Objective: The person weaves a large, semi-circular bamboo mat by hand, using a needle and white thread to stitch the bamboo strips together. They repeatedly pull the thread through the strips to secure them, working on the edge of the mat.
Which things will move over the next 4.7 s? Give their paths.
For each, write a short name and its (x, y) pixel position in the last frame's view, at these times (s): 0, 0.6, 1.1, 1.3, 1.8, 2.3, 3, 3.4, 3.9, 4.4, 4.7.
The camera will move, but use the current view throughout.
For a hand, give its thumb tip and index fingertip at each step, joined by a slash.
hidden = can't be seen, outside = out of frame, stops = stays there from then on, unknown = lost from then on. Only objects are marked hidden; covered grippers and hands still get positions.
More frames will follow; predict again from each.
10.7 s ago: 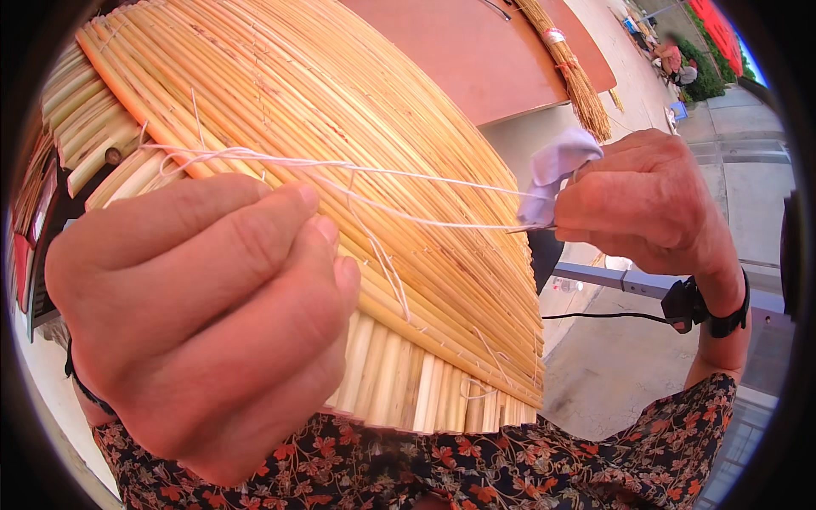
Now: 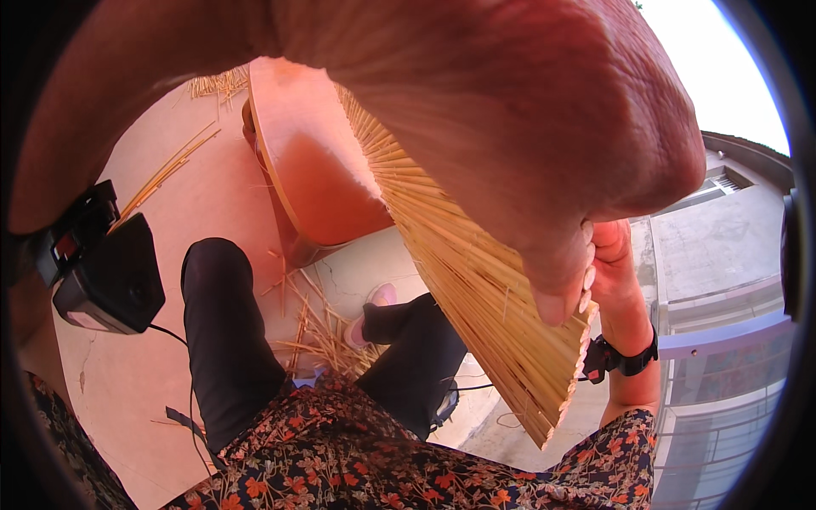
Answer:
bamboo strip mat: hidden hidden hidden hidden (543, 213) (448, 342) (449, 327) (451, 298) (456, 298) (417, 297) (412, 295)
needle with white thread: hidden hidden hidden hidden (552, 266) (410, 414) (413, 388) (410, 356) (347, 293) (332, 309) (331, 306)
right hand: (536, 263)/(533, 247) (539, 266)/(537, 232) (542, 247)/(550, 217) (566, 283)/(550, 188) (557, 315)/(518, 190) (560, 322)/(553, 318) (366, 383)/(368, 357) (344, 364)/(350, 339) (404, 385)/(408, 381) (458, 355)/(441, 333) (440, 358)/(427, 347)

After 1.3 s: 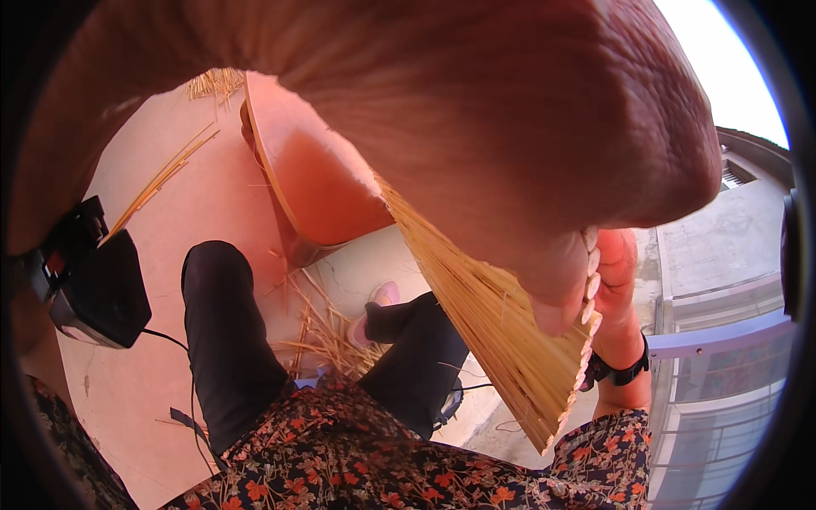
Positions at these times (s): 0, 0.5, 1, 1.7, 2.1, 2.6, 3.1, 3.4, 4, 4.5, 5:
bamboo strip mat: hidden (528, 237) (446, 344) (447, 328) (449, 300) (453, 301) (416, 300) (411, 298) (410, 299) (419, 305) (549, 232)
needle with white thread: hidden (539, 278) (411, 411) (414, 387) (411, 357) (350, 296) (335, 311) (333, 308) (423, 394) (420, 396) (494, 297)
right hand: (552, 293)/(539, 205) (541, 325)/(509, 207) (557, 320)/(550, 316) (369, 382)/(370, 356) (348, 364)/(352, 339) (405, 383)/(409, 379) (457, 353)/(441, 332) (440, 356)/(427, 345) (461, 389)/(457, 392) (457, 392)/(453, 394) (518, 297)/(506, 293)

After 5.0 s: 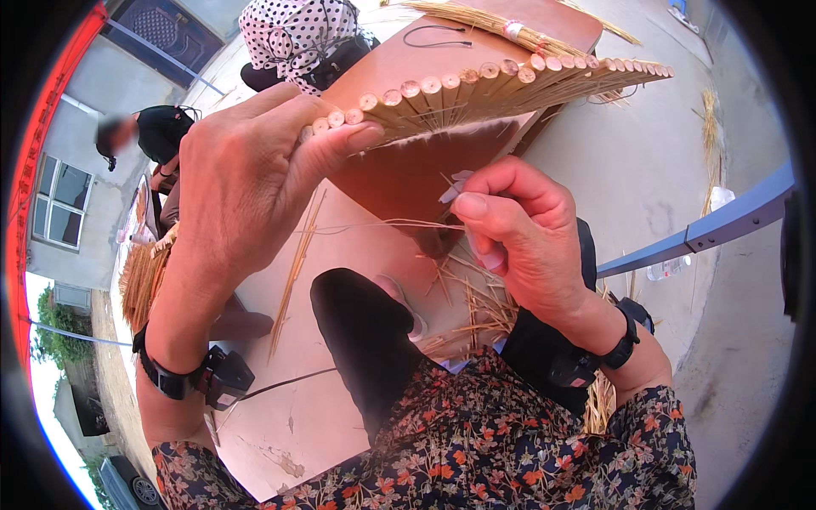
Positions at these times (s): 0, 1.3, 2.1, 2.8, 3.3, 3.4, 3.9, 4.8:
bamboo strip mat: (453, 108) (447, 26) (447, 25) (417, 89) (441, 222) (437, 226) (421, 230) (429, 227)
needle with white thread: (427, 224) (374, 58) (376, 63) (402, 188) hidden hidden hidden hidden
left hand: (350, 129)/(319, 131) (347, 10)/(302, 46) (364, 14)/(308, 46) (381, 136)/(345, 123) (459, 322)/(419, 276) (458, 325)/(412, 282) (450, 337)/(396, 290) (463, 330)/(408, 282)
right hand: (467, 206)/(459, 209) (385, 77)/(372, 61) (388, 81)/(369, 69) (409, 147)/(392, 140) (480, 311)/(471, 296) (481, 315)/(472, 300) (469, 319)/(462, 302) (475, 320)/(471, 297)

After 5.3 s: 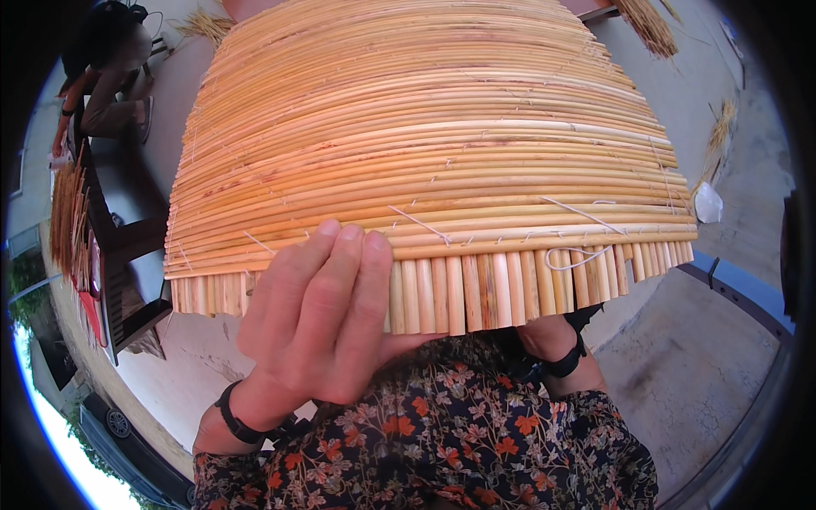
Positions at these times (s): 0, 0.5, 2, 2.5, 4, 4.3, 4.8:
bamboo strip mat: (421, 143) (427, 149) (414, 127) (418, 119) (395, 140) (383, 133) (380, 149)
needle with white thread: hidden hidden hidden hidden (478, 36) (471, 132) (435, 179)
left hand: (442, 327)/(366, 241) (448, 324)/(380, 240) (437, 275)/(397, 217) (401, 209)/(392, 197) (420, 162)/(414, 173) (405, 142)/(397, 144) (369, 281)/(375, 237)
right hand: (454, 269)/(452, 230) (456, 273)/(457, 230) (467, 246)/(420, 230) (506, 336)/(513, 307) unknown

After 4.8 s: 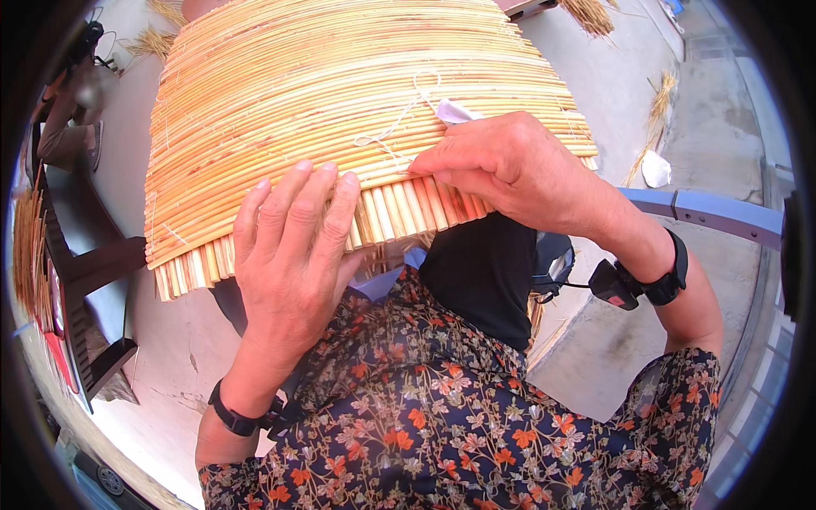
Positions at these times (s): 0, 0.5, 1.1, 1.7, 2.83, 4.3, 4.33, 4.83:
bamboo strip mat: (351, 108) (341, 119) (334, 121) (296, 130) (349, 253) (369, 253) (369, 253) (360, 252)
needle with white thread: (402, 127) (401, 145) (385, 149) hidden hidden hidden hidden hidden
left hand: (345, 240)/(352, 184) (338, 229)/(349, 184) (339, 233)/(350, 188) (242, 178)/(225, 102) (281, 203)/(205, 146) (261, 156)/(193, 87) (256, 156)/(191, 85) (248, 161)/(185, 84)
right hand: (442, 176)/(422, 166) (447, 180)/(427, 173) (427, 174)/(438, 166) (423, 29)/(402, 54) (460, 80)/(405, 97) (508, 121)/(454, 148) (508, 118)/(454, 145) (496, 122)/(427, 135)

